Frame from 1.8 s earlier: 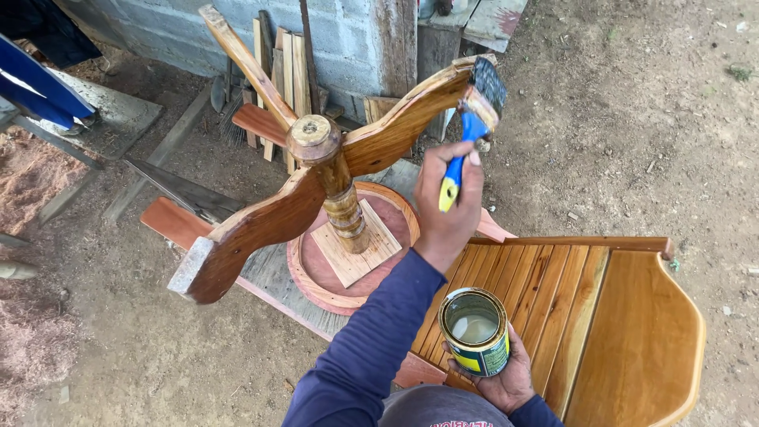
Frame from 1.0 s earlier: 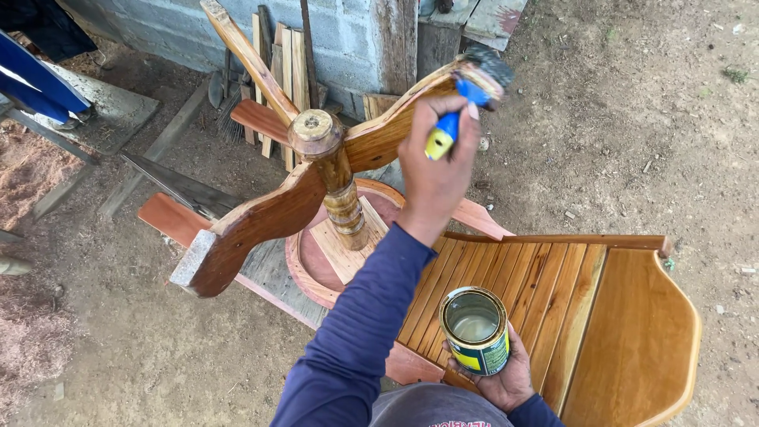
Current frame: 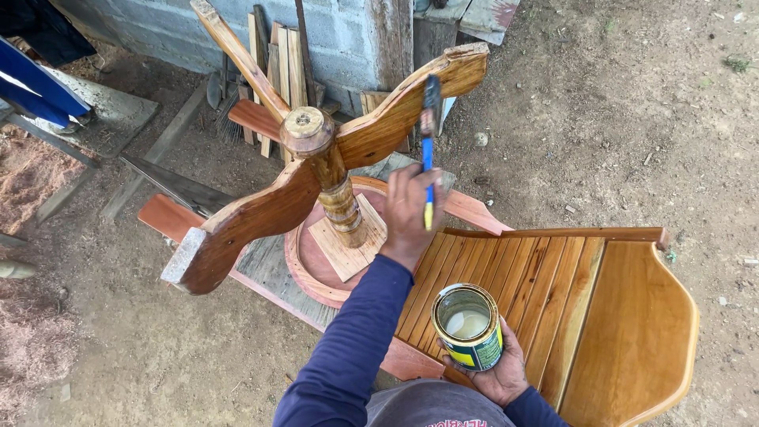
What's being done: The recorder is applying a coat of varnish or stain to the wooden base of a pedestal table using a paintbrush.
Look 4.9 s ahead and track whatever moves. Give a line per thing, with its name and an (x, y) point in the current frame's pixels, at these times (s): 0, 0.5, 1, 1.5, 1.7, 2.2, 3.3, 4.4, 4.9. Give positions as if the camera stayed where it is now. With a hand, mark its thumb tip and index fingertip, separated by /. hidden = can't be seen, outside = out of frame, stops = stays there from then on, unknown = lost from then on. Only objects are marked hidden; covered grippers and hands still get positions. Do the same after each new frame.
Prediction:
paintbrush with blue and yellow handle: (427, 145) (423, 175) (363, 206) (411, 188) (397, 198) (412, 186) (394, 170) (477, 133) (420, 157)
left hand: (440, 182)/(434, 171) (432, 206)/(425, 198) (382, 230)/(375, 224) (431, 215)/(425, 206) (416, 225)/(409, 218) (436, 208)/(425, 201) (424, 198)/(412, 192) (488, 179)/(481, 162) (456, 180)/(443, 175)

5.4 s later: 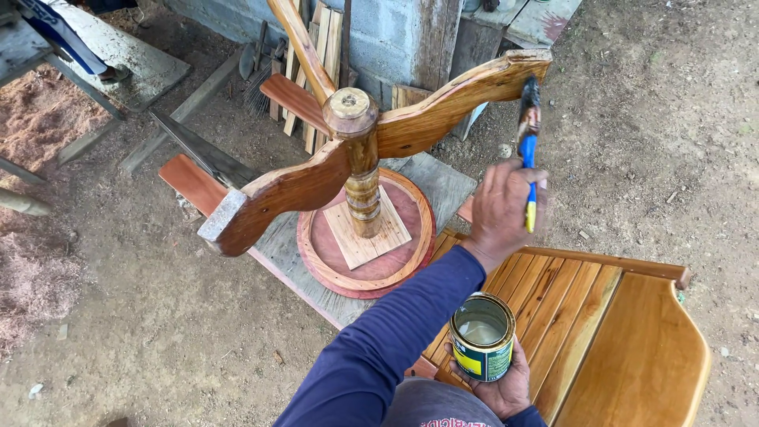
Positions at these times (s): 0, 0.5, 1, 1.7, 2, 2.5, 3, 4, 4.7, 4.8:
paintbrush with blue and yellow handle: (528, 145) (529, 154) (444, 155) (396, 194) (396, 257) (278, 308) (191, 263) (217, 162) stops
open green and yellow varnish can: (482, 338) (479, 339) (479, 339) (479, 338) (479, 336) (533, 265) (507, 134) (430, 92) (440, 102) (438, 99)
wooden three-legged pedestal table: (362, 177) (362, 177) (362, 177) (362, 177) (362, 177) (362, 177) (362, 177) (345, 156) stops
left hand: (545, 189)/(538, 172) (534, 197)/(529, 185) (454, 193)/(446, 183) (407, 224)/(402, 218) (405, 289)/(407, 276) (291, 321)/(283, 316) (173, 286)/(179, 278) (190, 200)/(204, 182) stops
right hand: (514, 333)/(469, 323) (511, 333)/(467, 324) (510, 334)/(465, 325) (509, 333)/(465, 325) (508, 332)/(465, 323) (556, 271)/(507, 247) (520, 143)/(486, 120) (429, 124)/(403, 109) (438, 168)/(415, 148) (437, 156)/(413, 136)

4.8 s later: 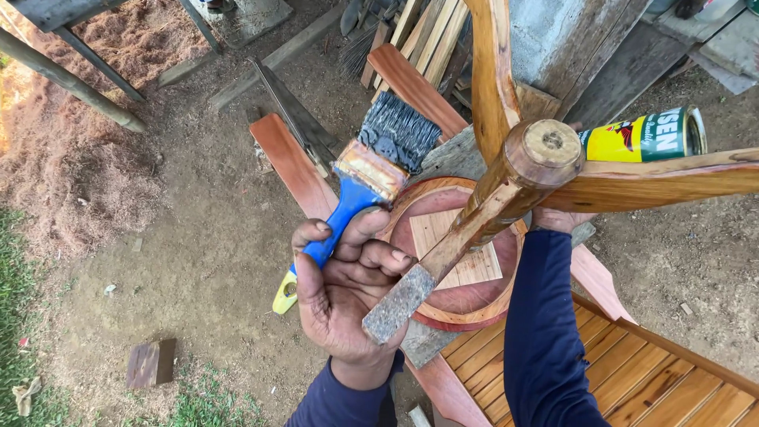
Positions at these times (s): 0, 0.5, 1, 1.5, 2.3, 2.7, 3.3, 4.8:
paintbrush with blue and yellow handle: (357, 193) (338, 137) (320, 130) (322, 132) (425, 424) outside outside outside
open green and yellow varnish can: (642, 138) (638, 137) (628, 152) (634, 156) (659, 368) outside outside outside
wooden three-legged pedestal table: (498, 208) (497, 204) (492, 207) (501, 213) (581, 377) stops
left hand: (295, 262)/(326, 232) (267, 195)/(306, 173) (255, 171)/(285, 150) (263, 173)/(292, 154) outside/(409, 411) outside outside outside
right hand: (604, 215)/(575, 176) (601, 196)/(577, 158) (599, 208)/(576, 169) (596, 205)/(574, 170) (703, 389)/(639, 340) outside outside outside

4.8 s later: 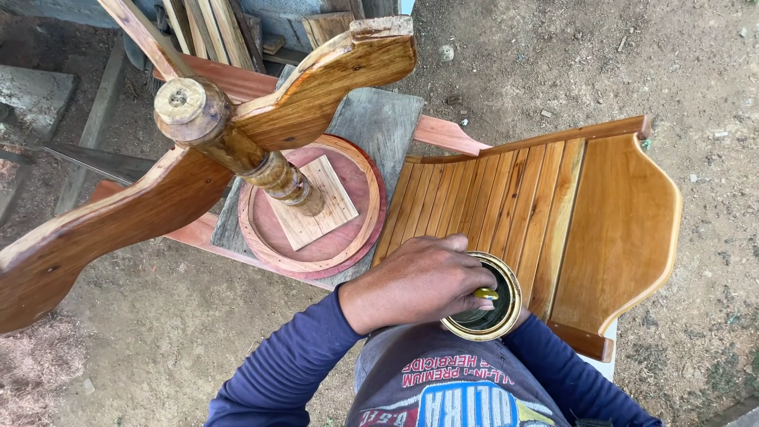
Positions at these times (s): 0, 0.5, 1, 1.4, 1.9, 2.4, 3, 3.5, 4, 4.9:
paintbrush with blue and yellow handle: (486, 295) (485, 289) (470, 273) (379, 225) (363, 230) (249, 241) (110, 247) (74, 257) (134, 224) (102, 258)
open green and yellow varnish can: (486, 302) (483, 296) (481, 269) (465, 243) (436, 227) (374, 208) (364, 215) (367, 211) stops
left hand: (482, 314)/(489, 289) (483, 311)/(487, 285) (452, 291)/(462, 263) (330, 217)/(351, 213) (324, 239)/(341, 235) (225, 299)/(231, 268) (147, 286)/(114, 281) (120, 293)/(83, 296) (168, 261)/(133, 260) (141, 292)/(107, 292)
right hand: (470, 274)/(454, 264) (465, 276)/(450, 264) (454, 284)/(445, 251) (497, 216)/(450, 215) (468, 207)/(413, 211) (404, 192)/(344, 202) (390, 208)/(339, 202) (389, 195)/(341, 198) stops

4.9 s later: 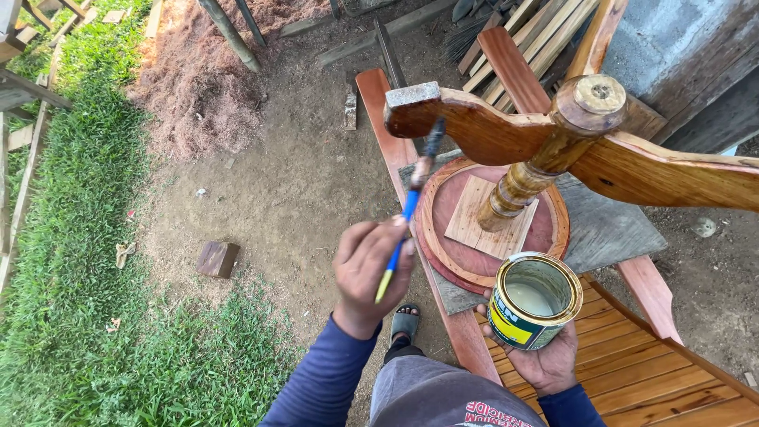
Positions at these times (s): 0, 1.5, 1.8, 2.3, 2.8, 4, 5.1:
paintbrush with blue and yellow handle: (413, 199) (388, 179) (468, 178) (452, 163) (421, 176) (370, 193) (409, 173)
left hand: (407, 237)/(398, 222) (386, 220)/(378, 207) (461, 217)/(462, 199) (448, 203)/(447, 182) (431, 223)/(430, 203) (387, 245)/(372, 217) (414, 223)/(420, 200)
right hand: (568, 302)/(510, 278) (565, 297)/(511, 275) (564, 297)/(509, 278) (576, 309)/(521, 284) (578, 310)/(524, 286) stops

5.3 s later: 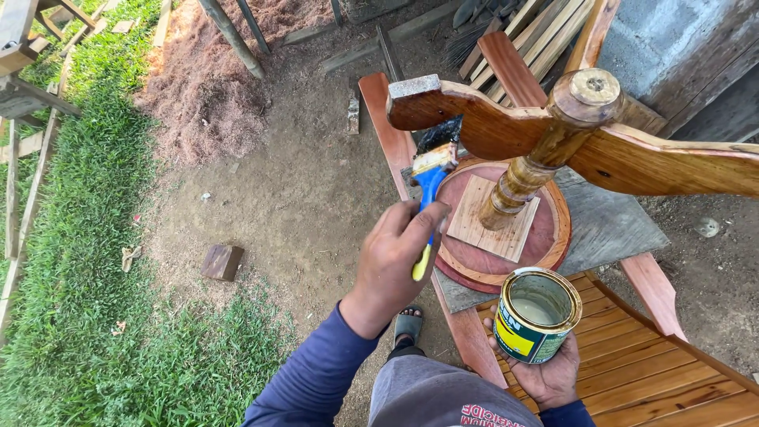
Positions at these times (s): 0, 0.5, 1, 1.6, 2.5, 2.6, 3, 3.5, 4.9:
paintbrush with blue and yellow handle: (432, 180) (401, 172) (471, 191) (448, 203) (487, 205) (478, 198) (502, 203) (444, 180) (348, 181)
open green and yellow varnish can: (536, 316) (538, 316) (538, 322) (543, 325) (548, 329) (549, 330) (546, 331) (538, 330) (511, 310)
left hand: (441, 230)/(444, 207) (415, 228)/(422, 204) (469, 242)/(485, 212) (449, 255)/(460, 232) (484, 250)/(498, 231) (475, 243)/(488, 225) (501, 251)/(507, 233) (456, 235)/(459, 220) (365, 232)/(354, 224)
right hand: (566, 317)/(515, 297) (568, 321)/(518, 298) (567, 326)/(520, 302) (575, 328)/(523, 303) (584, 337)/(531, 309) (582, 337)/(530, 310) (578, 338)/(529, 311) (574, 338)/(524, 311) (542, 317)/(494, 293)

